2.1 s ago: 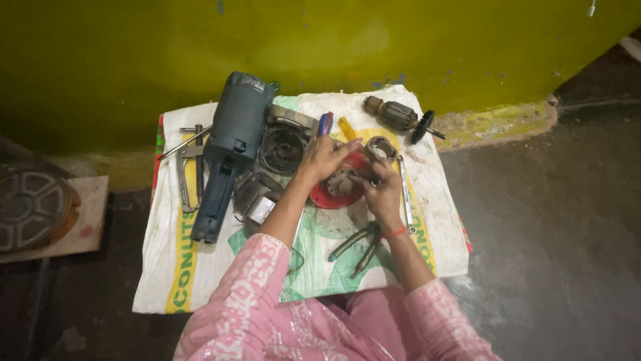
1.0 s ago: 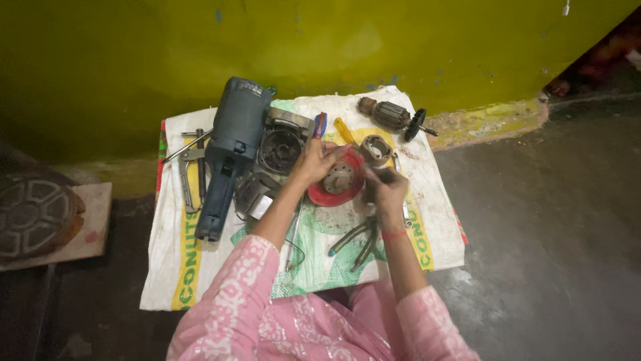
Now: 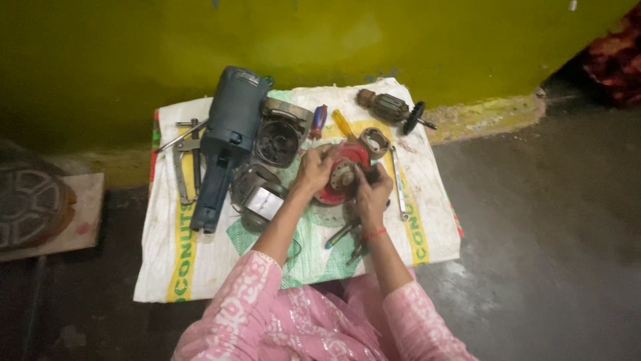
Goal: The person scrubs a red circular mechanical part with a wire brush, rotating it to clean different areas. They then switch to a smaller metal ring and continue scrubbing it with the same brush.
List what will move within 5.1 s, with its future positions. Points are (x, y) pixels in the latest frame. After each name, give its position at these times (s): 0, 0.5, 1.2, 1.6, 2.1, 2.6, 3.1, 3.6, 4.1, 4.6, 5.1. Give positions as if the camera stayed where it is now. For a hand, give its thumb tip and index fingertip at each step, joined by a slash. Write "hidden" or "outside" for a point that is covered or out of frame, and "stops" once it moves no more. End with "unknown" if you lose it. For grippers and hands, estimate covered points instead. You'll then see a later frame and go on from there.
small dark scrubbing brush: (369, 175) (372, 169) (372, 175) (374, 175) (357, 191) (354, 172) (355, 169) (352, 166) hidden hidden hidden
left hand: (342, 147)/(339, 157) (363, 149)/(342, 151) (353, 139)/(348, 142) (353, 139)/(349, 143) (350, 138)/(344, 140) (349, 139)/(347, 143) (349, 141)/(347, 146) (349, 141)/(347, 152) (349, 140)/(344, 155) stops
right hand: (357, 168)/(362, 171) (358, 165)/(364, 153) (362, 164)/(364, 167) (363, 170)/(364, 174) (348, 183)/(352, 187) (348, 168)/(353, 169) (352, 163)/(357, 163) (350, 164)/(355, 166) (342, 176)/(347, 165) (340, 177)/(346, 160) (336, 182)/(346, 161)

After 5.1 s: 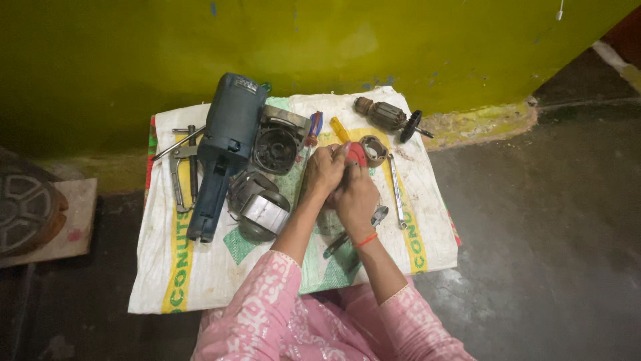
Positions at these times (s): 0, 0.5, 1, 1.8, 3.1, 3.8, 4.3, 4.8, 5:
right hand: (337, 186)/(347, 165) (336, 199)/(343, 187) (354, 176)/(356, 166) (355, 186)/(366, 170) (354, 191)/(356, 168) (346, 181)/(358, 174) (361, 193)/(358, 180) (349, 178)/(359, 173) (356, 199)/(356, 183)

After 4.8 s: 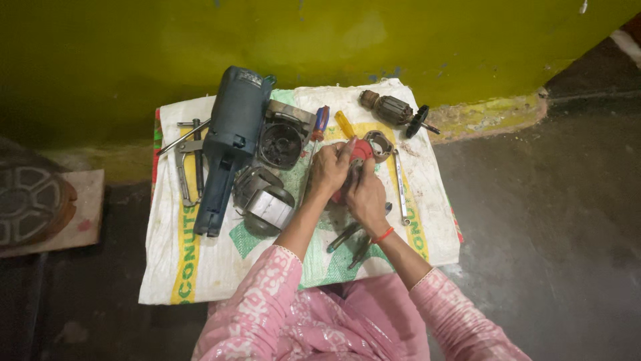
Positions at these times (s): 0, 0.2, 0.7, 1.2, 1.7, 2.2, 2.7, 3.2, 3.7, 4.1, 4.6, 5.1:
red round machine part with metal hub: (353, 170) (353, 172) (354, 171) (353, 173) (352, 174) (351, 173) (353, 176) (342, 179) (349, 182) (342, 184) (349, 183) (355, 175)
small dark scrubbing brush: (355, 174) (357, 176) (356, 177) (358, 178) (357, 177) (363, 180) (376, 175) (385, 183) (368, 184) (347, 189) (351, 185) (357, 183)
left hand: (353, 140)/(347, 160) (353, 142)/(347, 157) (353, 141)/(344, 161) (354, 141)/(348, 156) (353, 142)/(346, 158) (351, 144)/(345, 162) (346, 147)/(344, 159) (361, 157)/(341, 157) (335, 167)/(333, 160) (372, 151)/(362, 147) (365, 158)/(360, 156) (360, 146)/(353, 145)
right hand: (350, 175)/(360, 169) (358, 195)/(358, 179) (353, 176)/(363, 171) (367, 192)/(361, 180) (357, 179)/(361, 169) (361, 178)/(365, 169) (375, 176)/(374, 167) (379, 185)/(383, 175) (365, 188)/(368, 176) (347, 202)/(349, 191) (347, 193)/(359, 185) (353, 183)/(364, 175)

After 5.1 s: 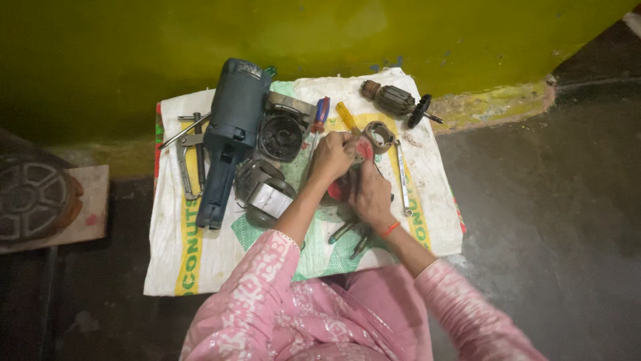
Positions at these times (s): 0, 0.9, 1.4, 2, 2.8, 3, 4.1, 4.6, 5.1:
right hand: (350, 177)/(361, 168) (355, 185)/(358, 173) (349, 173)/(360, 168) (351, 163)/(365, 164) (353, 165)/(365, 165) (352, 184)/(359, 174) (356, 182)/(356, 165) (357, 170)/(360, 161) (364, 184)/(360, 178)

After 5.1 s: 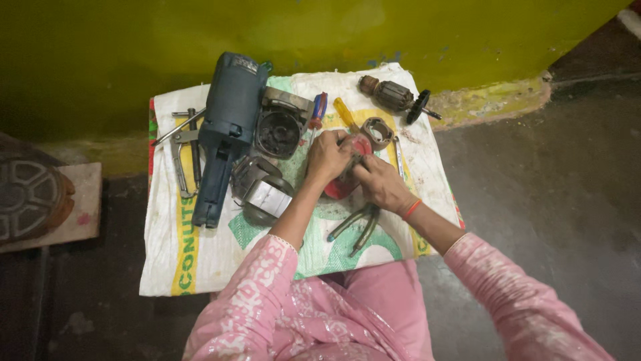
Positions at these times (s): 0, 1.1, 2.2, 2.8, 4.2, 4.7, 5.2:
small dark scrubbing brush: (358, 164) (367, 171) (393, 169) (358, 166) (356, 167) (349, 173) (350, 172)
right hand: (365, 180)/(361, 174) (357, 167)/(360, 154) (388, 165)/(388, 163) (353, 181)/(350, 158) (356, 183)/(355, 164) (346, 180)/(353, 170) (348, 179)/(353, 164)

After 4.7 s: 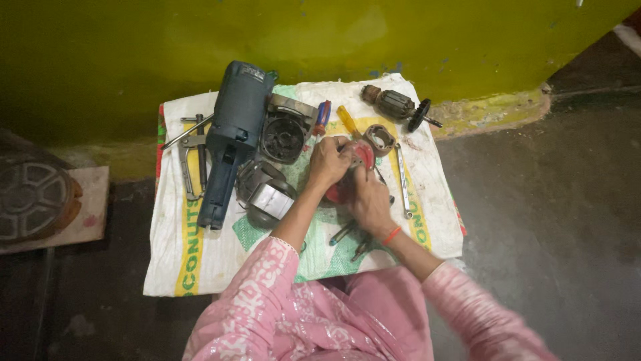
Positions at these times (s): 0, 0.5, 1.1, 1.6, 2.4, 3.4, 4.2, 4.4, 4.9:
small dark scrubbing brush: (353, 178) (353, 178) (359, 173) (357, 175) (356, 174) (368, 178) (379, 167) (368, 167) (365, 161)
right hand: (349, 186)/(356, 176) (351, 185)/(357, 170) (350, 192)/(357, 180) (363, 193)/(356, 186) (361, 191)/(357, 180) (364, 168)/(372, 167) (375, 163)/(380, 155) (361, 164)/(365, 154) (361, 163)/(358, 153)

